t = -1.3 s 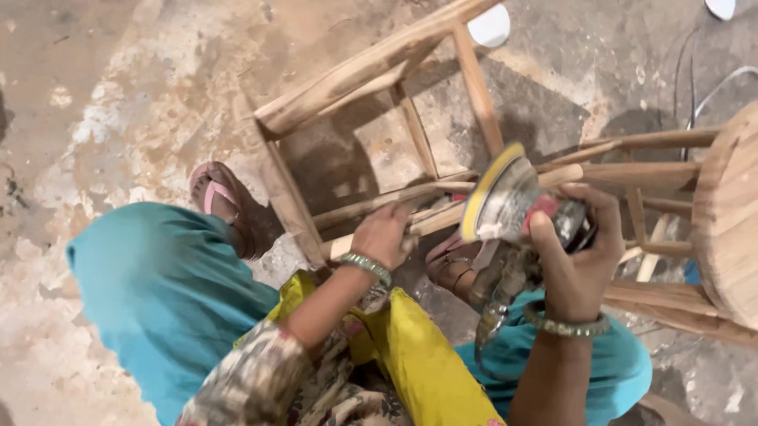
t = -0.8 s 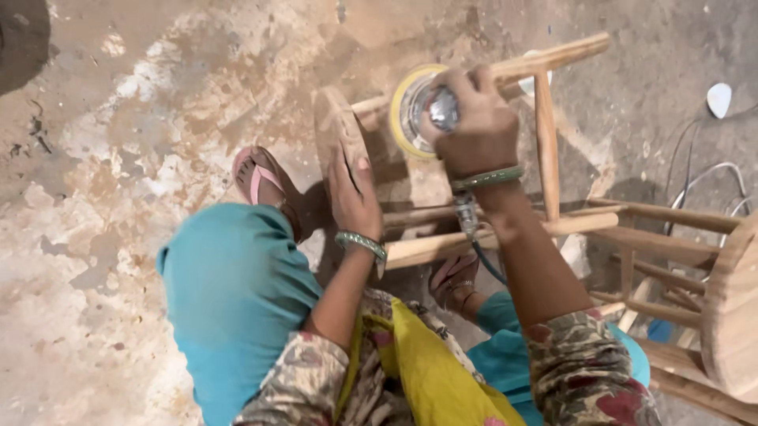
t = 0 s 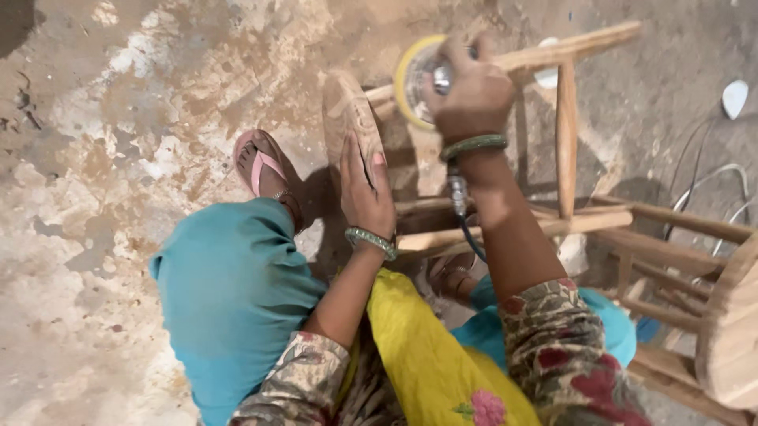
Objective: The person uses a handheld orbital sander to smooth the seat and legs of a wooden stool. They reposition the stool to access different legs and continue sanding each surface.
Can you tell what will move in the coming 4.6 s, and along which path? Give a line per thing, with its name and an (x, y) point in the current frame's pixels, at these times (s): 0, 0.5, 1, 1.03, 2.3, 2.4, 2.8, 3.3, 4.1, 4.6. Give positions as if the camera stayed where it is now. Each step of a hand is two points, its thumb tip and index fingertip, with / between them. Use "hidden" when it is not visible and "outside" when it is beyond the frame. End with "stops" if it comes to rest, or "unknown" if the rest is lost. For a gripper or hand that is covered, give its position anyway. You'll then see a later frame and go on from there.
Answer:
orbital sander with yellow pad: (436, 80) (405, 85) (422, 71) (422, 71) (428, 70) (406, 72) (408, 72) (421, 74) (465, 76) (514, 65)
left hand: (377, 159)/(352, 135) (379, 160)/(355, 131) (382, 159)/(358, 131) (383, 159)/(358, 130) (386, 157)/(361, 128) (386, 157)/(361, 128) (384, 157)/(361, 127) (386, 155)/(362, 126) (402, 171)/(363, 127) (395, 180)/(357, 130)
right hand: (418, 74)/(431, 55) (404, 76)/(418, 54) (412, 60)/(427, 36) (412, 61)/(428, 36) (421, 57)/(440, 33) (411, 58)/(428, 35) (404, 66)/(422, 40) (409, 65)/(428, 42) (454, 59)/(474, 40) (512, 47)/(536, 26)

